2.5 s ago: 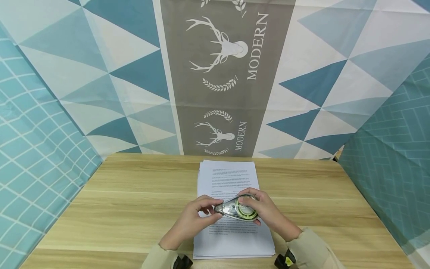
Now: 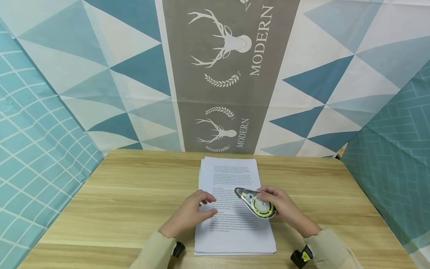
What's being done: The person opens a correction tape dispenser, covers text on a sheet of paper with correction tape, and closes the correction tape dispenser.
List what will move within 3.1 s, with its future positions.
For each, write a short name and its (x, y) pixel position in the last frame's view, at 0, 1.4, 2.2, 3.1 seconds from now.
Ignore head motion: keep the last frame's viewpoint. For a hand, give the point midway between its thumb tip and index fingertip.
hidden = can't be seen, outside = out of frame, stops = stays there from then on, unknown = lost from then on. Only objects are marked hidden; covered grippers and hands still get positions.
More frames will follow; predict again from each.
green and clear correction tape dispenser: (257, 203) (286, 184) stops
right hand: (254, 196) (288, 181) stops

